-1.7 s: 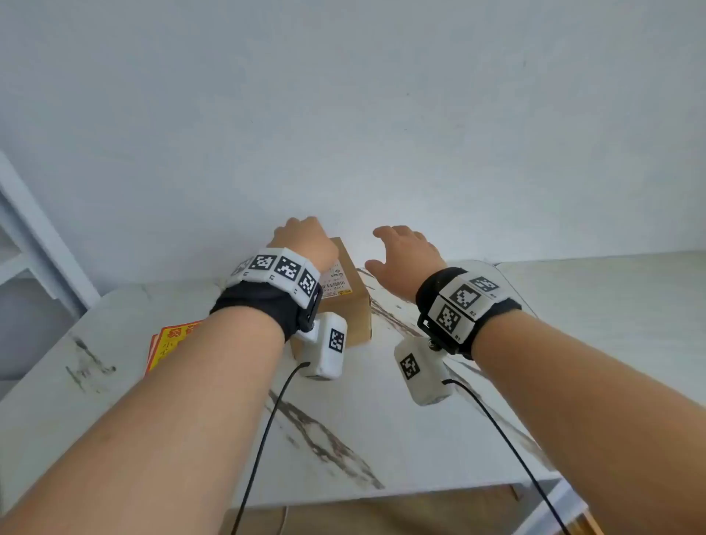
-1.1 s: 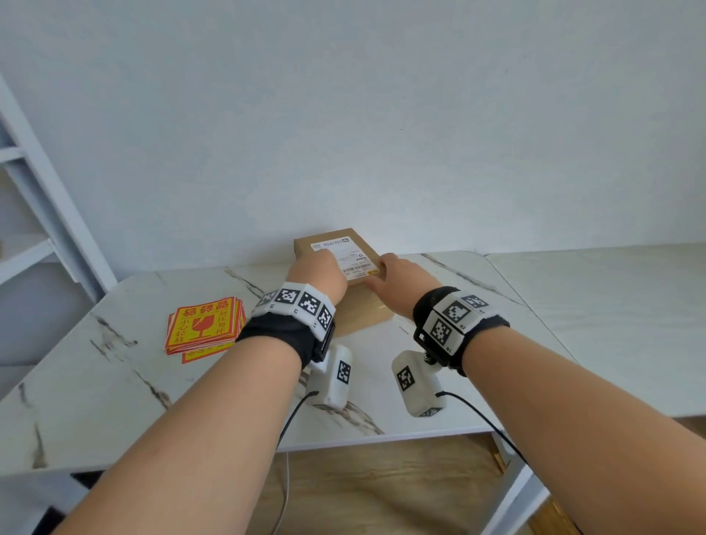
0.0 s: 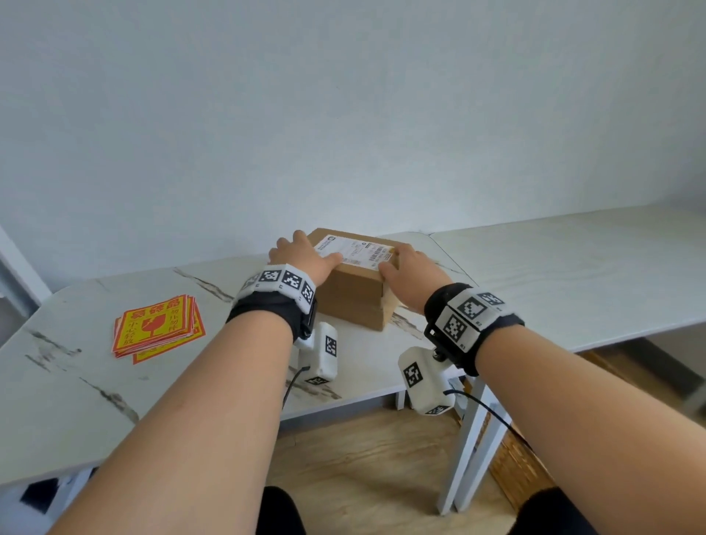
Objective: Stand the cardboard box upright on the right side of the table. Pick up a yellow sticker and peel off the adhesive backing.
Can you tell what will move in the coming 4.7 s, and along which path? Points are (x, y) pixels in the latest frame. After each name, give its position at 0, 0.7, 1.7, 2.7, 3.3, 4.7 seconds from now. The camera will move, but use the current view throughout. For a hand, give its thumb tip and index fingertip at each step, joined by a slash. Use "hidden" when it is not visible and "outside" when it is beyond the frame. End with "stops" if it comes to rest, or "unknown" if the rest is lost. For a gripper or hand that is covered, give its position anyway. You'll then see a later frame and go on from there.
brown cardboard box with shipping label: (353, 276) (370, 280) (379, 236) stops
stack of yellow and red stickers: (158, 328) (158, 328) (158, 328) (173, 323) (195, 318) (295, 317)
left hand: (341, 255)/(302, 245) (351, 256)/(324, 252) (357, 254)/(345, 235) (137, 328)/(128, 325) (192, 326)/(180, 332) (259, 328)/(271, 330)
right hand: (386, 262)/(395, 255) (395, 246)/(423, 254) (392, 245)/(406, 233) (218, 306)/(221, 285) (237, 312)/(247, 296) (306, 314)/(316, 304)

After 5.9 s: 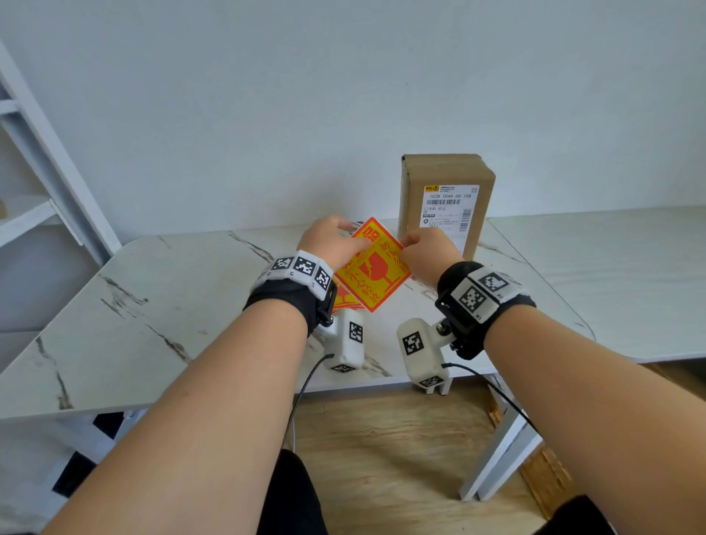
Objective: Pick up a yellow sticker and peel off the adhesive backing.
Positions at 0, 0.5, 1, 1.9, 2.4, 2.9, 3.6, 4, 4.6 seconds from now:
single yellow fragile sticker: (374, 265) (462, 249) (496, 253) (494, 281) (491, 277) (493, 286) (489, 283) (486, 285) (494, 285)
left hand: (368, 240)/(355, 230) (446, 253)/(441, 253) (470, 268)/(465, 266) (486, 280)/(488, 279) (480, 282)/(485, 282) (483, 285)/(489, 281) (479, 286)/(475, 282) (476, 290)/(468, 280) (475, 289)/(466, 281)
right hand: (412, 252)/(393, 257) (501, 234)/(490, 231) (516, 266)/(510, 256) (490, 289)/(486, 281) (491, 288)/(484, 281) (489, 289)/(481, 282) (481, 287)/(476, 288) stops

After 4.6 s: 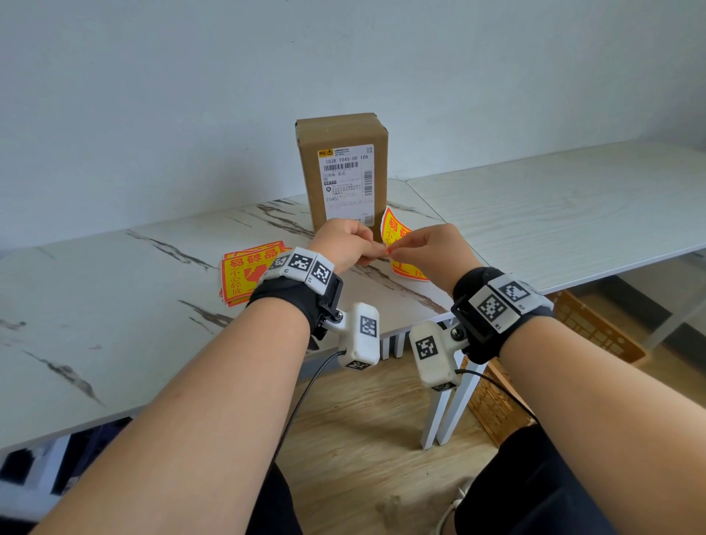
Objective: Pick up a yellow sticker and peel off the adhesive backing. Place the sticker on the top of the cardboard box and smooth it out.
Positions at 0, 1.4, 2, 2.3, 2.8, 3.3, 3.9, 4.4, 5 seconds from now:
single yellow fragile sticker: (402, 245) (402, 241) (392, 247) (398, 248) (407, 244) (409, 240) (428, 226) (434, 223) (398, 185)
translucent white sticker backing paper: hidden hidden hidden hidden (387, 250) (369, 256) (353, 263) (352, 272) hidden
left hand: (385, 252)/(373, 245) (361, 240)/(364, 241) (372, 235)/(373, 238) (382, 235)/(380, 240) (380, 237)/(380, 246) (326, 260)/(320, 266) (300, 265)/(293, 265) (302, 243)/(301, 248) (398, 216)/(377, 203)
right hand: (393, 250)/(386, 250) (430, 230)/(422, 201) (377, 244)/(376, 248) (380, 240)/(377, 246) (400, 233)/(399, 239) (441, 226)/(437, 233) (484, 212)/(478, 209) (455, 207)/(443, 205) (424, 183)/(414, 181)

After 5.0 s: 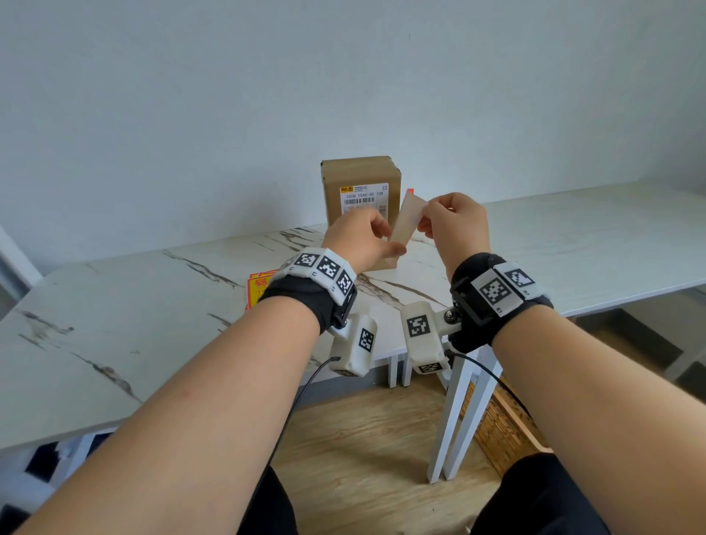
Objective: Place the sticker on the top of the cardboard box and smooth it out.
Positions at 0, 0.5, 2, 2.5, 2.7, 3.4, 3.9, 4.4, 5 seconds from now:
single yellow fragile sticker: (408, 218) (409, 214) (356, 151) (356, 158) (356, 159) (363, 164) (356, 168) (355, 169) (361, 166)
left hand: (408, 245)/(390, 233) (393, 222)/(390, 220) (335, 151)/(320, 156) (332, 159)/(314, 154) (334, 160)/(316, 154) (334, 160)/(350, 152) (346, 160)/(344, 157) (342, 164)/(340, 156) (342, 159)/(345, 159)
right hand: (431, 217)/(422, 215) (413, 203)/(409, 206) (382, 138)/(394, 130) (379, 154)/(389, 140) (381, 155)/(390, 141) (385, 160)/(371, 144) (374, 159)/(361, 154) (377, 162)/(362, 155) (397, 164)/(384, 170)

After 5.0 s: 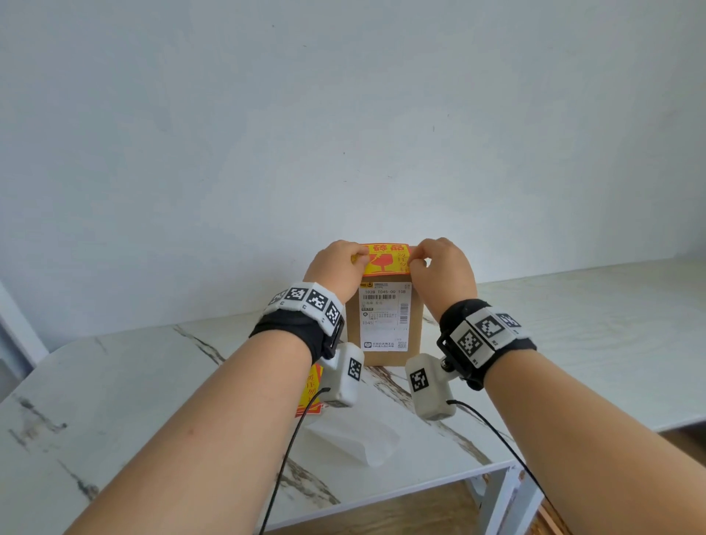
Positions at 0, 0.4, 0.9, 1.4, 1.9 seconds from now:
brown cardboard box with shipping label: (385, 307) (385, 307) (387, 309) (355, 287) (330, 282)
single yellow fragile sticker: (386, 259) (386, 260) (380, 260) (348, 244) (324, 241)
left hand: (366, 253)/(369, 250) (371, 258)/(381, 250) (351, 255)/(345, 272) (336, 252)/(336, 264) (306, 248)/(311, 253)
right hand: (425, 260)/(411, 264) (415, 252)/(398, 253) (415, 248)/(429, 259) (383, 248)/(393, 241) (354, 256)/(352, 242)

